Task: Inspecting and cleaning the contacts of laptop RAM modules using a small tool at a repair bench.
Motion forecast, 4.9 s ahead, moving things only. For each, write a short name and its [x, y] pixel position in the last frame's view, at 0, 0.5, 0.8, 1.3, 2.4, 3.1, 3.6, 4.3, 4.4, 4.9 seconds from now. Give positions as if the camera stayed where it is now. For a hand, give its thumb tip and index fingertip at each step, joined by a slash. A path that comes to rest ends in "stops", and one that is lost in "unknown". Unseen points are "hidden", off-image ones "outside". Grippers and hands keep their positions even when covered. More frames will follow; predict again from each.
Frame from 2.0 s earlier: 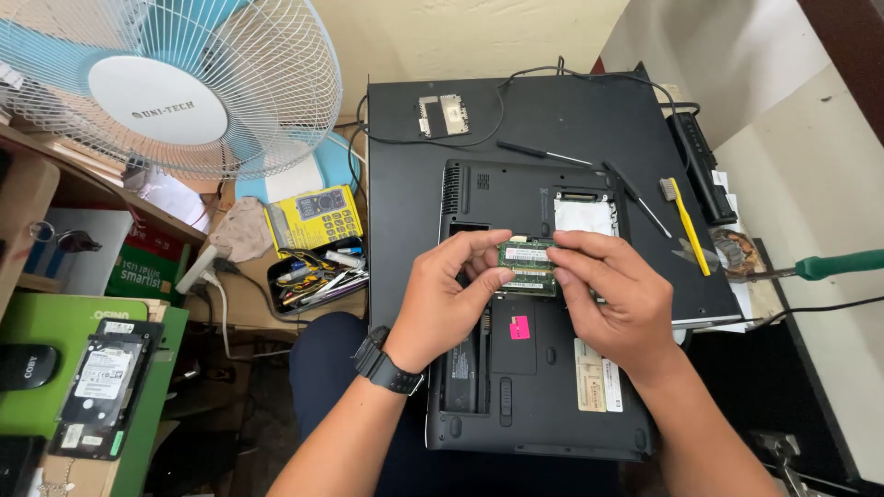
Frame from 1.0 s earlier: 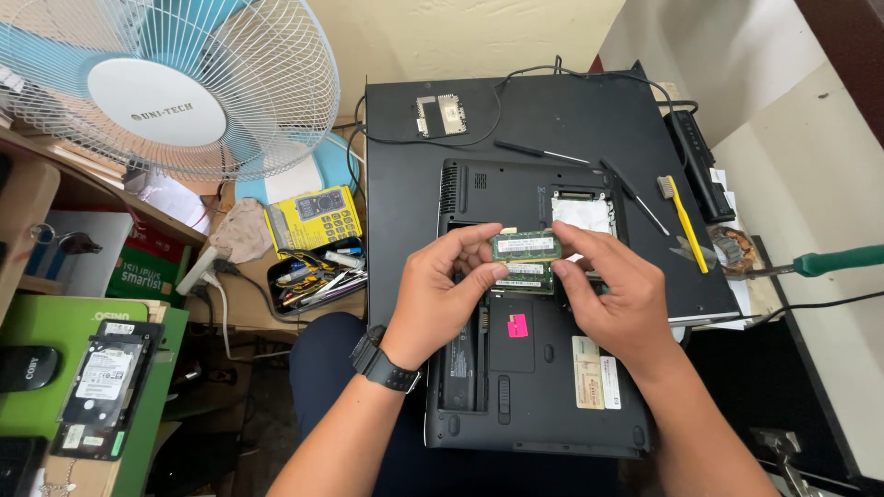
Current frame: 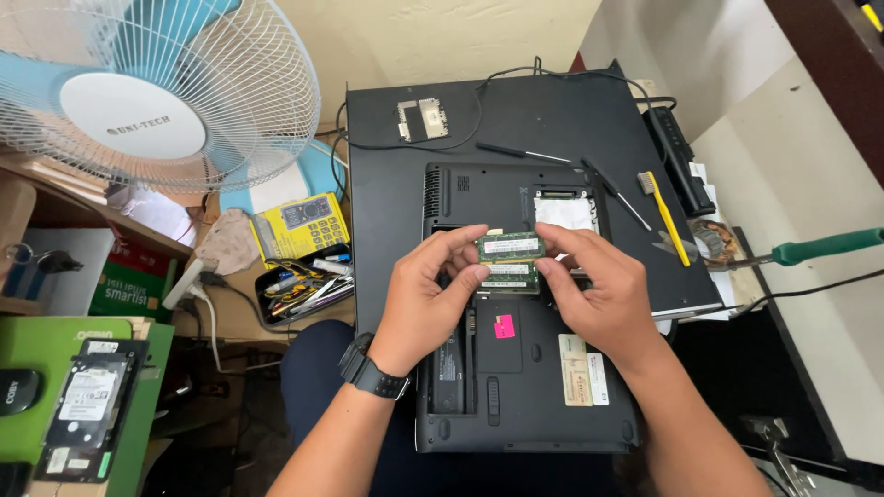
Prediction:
green RAM module: [510, 247] [510, 245] [511, 245] [503, 325] [464, 317] [475, 326] [461, 319] [507, 329] stops
yellow toothbrush: [666, 218] [666, 218] [666, 218] [666, 218] [666, 218] [666, 218] [666, 218] [667, 209] [662, 207] [684, 219]
left hand: [484, 266]/[484, 229] [485, 265]/[482, 227] [482, 266]/[482, 229] [501, 308]/[523, 283] [453, 306]/[452, 288] [462, 318]/[452, 299] [449, 310]/[449, 292] [501, 325]/[504, 293] stops
right hand: [544, 259]/[539, 228] [544, 257]/[534, 231] [549, 251]/[542, 222] [529, 305]/[494, 290] [522, 328]/[528, 279] [511, 346]/[506, 342] [708, 270]/[734, 224] [662, 212]/[669, 200] [660, 213]/[665, 201] [683, 234]/[680, 216]

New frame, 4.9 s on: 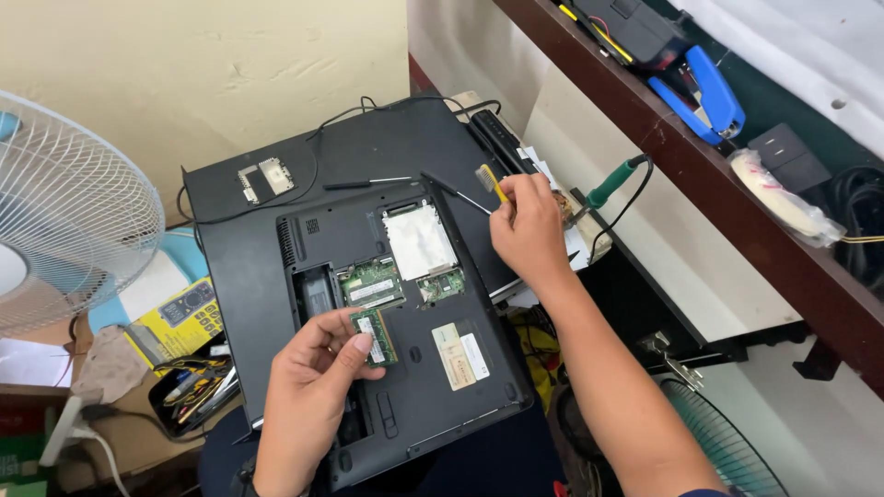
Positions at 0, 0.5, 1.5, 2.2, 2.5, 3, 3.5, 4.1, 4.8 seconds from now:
green RAM module: [374, 337] [373, 340] [313, 356] [279, 448] [269, 492] outside outside outside outside
yellow toothbrush: [504, 197] [453, 224] [412, 353] [358, 412] outside outside outside outside outside
left hand: [362, 336]/[366, 315] [360, 339]/[363, 317] [301, 360]/[303, 334] [265, 455]/[264, 423] outside/[259, 467] outside/[273, 496] outside/[285, 488] outside/[312, 486] outside
right hand: [510, 210]/[502, 196] [455, 228]/[441, 212] [382, 371]/[356, 353] [380, 408]/[331, 390] [352, 492]/[325, 486] outside outside outside outside

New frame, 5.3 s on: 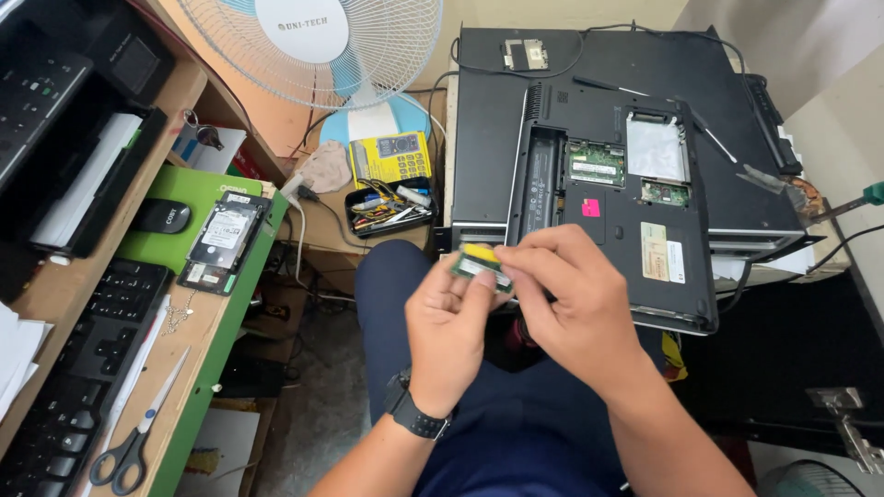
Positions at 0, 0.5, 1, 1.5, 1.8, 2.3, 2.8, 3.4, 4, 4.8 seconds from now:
green RAM module: [485, 272] [465, 264] [463, 260] [498, 273] [501, 272] [469, 261] [496, 274] [471, 257] [473, 258] [487, 265]
yellow toothbrush: [503, 258] [517, 258] [525, 264] [518, 255] [518, 254] [530, 261] [516, 259] [559, 250] [556, 267] [527, 261]
left hand: [489, 274]/[491, 253] [468, 267]/[469, 240] [469, 265]/[469, 242] [503, 277]/[497, 251] [511, 279]/[507, 250] [474, 266]/[474, 240] [504, 283]/[500, 257] [473, 260]/[473, 238] [474, 260]/[472, 238] [489, 266]/[486, 238]
right hand: [519, 262]/[499, 251] [525, 264]/[511, 255] [535, 271]/[521, 263] [533, 261]/[516, 252] [532, 259]/[514, 250] [539, 268]/[525, 260] [530, 264]/[515, 256] [565, 256]/[555, 246] [564, 271]/[554, 266] [542, 265]/[520, 266]

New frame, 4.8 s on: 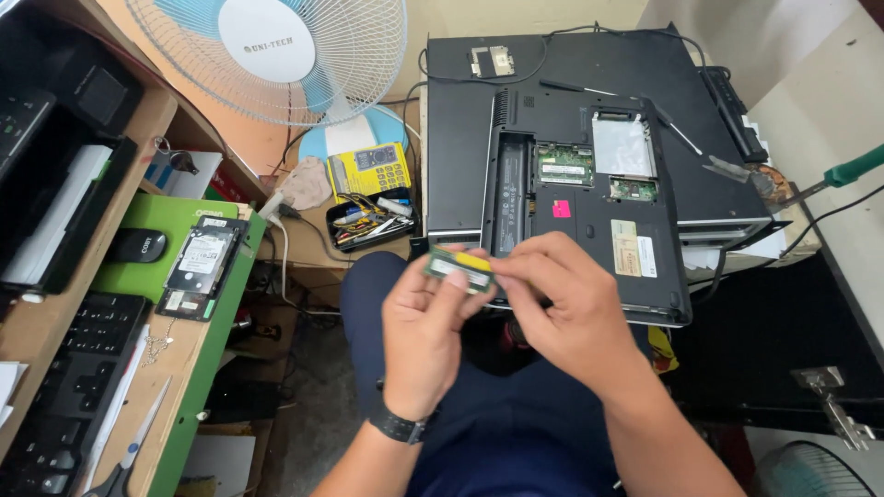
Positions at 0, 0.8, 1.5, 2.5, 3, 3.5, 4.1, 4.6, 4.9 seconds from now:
green RAM module: [460, 272] [467, 273] [435, 259] [472, 278] [416, 259] [432, 274] stops
yellow toothbrush: [495, 266] [497, 263] [533, 258] [482, 259] [520, 272] [499, 258] [485, 276] [486, 272] [476, 276]
left hand: [461, 273]/[457, 245] [468, 276]/[465, 250] [434, 261]/[436, 238] [479, 282]/[475, 254] [414, 264]/[411, 235] [430, 278]/[436, 249] [428, 274]/[430, 247] stops
right hand: [510, 269]/[487, 272] [506, 265]/[491, 266] [542, 263]/[531, 261] [494, 260]/[475, 261] [530, 274]/[515, 280] [506, 259]/[491, 261] [494, 280]/[474, 280] [495, 272]/[479, 272] [484, 278]/[466, 281]

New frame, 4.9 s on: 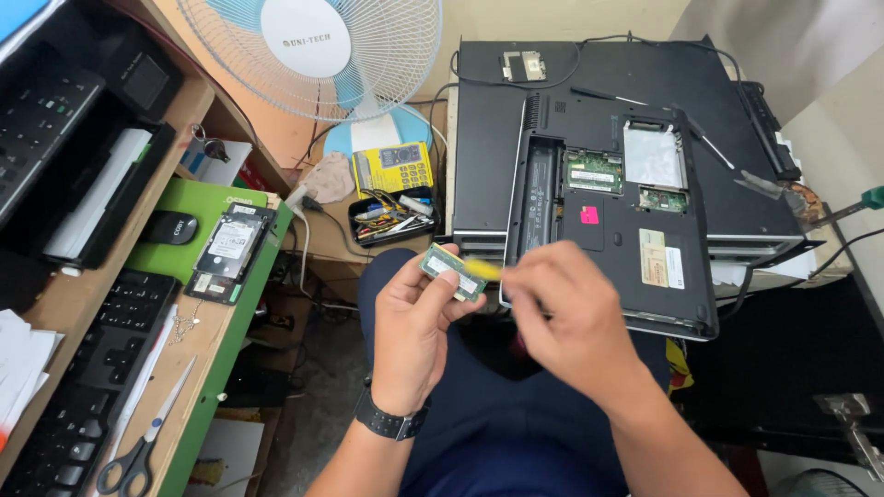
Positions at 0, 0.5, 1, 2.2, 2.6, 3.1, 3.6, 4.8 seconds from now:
green RAM module: [453, 273] [455, 270] [461, 270] [465, 279] [449, 273] [435, 268] [458, 271] [404, 253]
yellow toothbrush: [506, 276] [502, 259] [496, 257] [485, 262] [500, 274] [502, 275] [491, 269] [534, 266]
left hand: [454, 274]/[453, 247] [453, 270]/[455, 244] [462, 272]/[464, 247] [469, 282]/[462, 252] [451, 279]/[444, 247] [439, 271]/[434, 238] [460, 277]/[453, 244] [403, 258]/[395, 222]
right hand: [513, 278]/[496, 280] [510, 266]/[500, 262] [513, 266]/[494, 260] [496, 267]/[478, 265] [509, 277]/[494, 278] [516, 278]/[494, 280] [501, 271]/[482, 270] [543, 271]/[527, 275]

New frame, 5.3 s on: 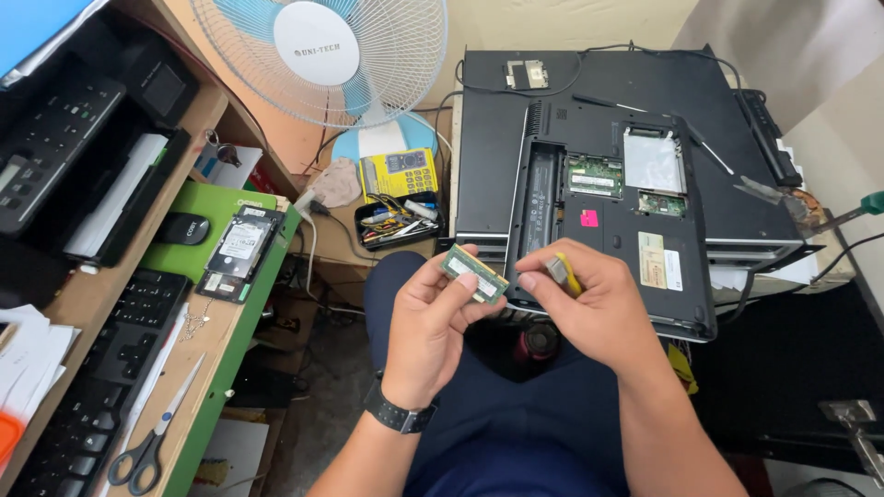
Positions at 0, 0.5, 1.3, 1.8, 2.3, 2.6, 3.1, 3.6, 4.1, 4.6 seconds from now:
green RAM module: [475, 275] [478, 275] [478, 273] [410, 276] [427, 280] [431, 279] [437, 286] [437, 290] [452, 290] [464, 293]
yellow toothbrush: [569, 279] [559, 284] [555, 283] [468, 279] [479, 277] [487, 273] [493, 272] [471, 280] stops
left hand: [472, 278]/[473, 248] [479, 277]/[475, 246] [470, 275]/[483, 255] [421, 277]/[417, 260] [425, 277]/[426, 259] [431, 286]/[433, 256] [441, 292]/[442, 268] [441, 290]/[440, 265] [458, 290]/[457, 262] [485, 288]/[483, 262]
right hand: [530, 275]/[518, 272] [519, 281]/[511, 291] [520, 278]/[514, 293] [447, 291]/[439, 264] [480, 273]/[458, 261] [486, 270]/[474, 261] [493, 266]/[481, 259] [478, 278]/[464, 277] [487, 274]/[469, 279] [489, 275]/[473, 284]

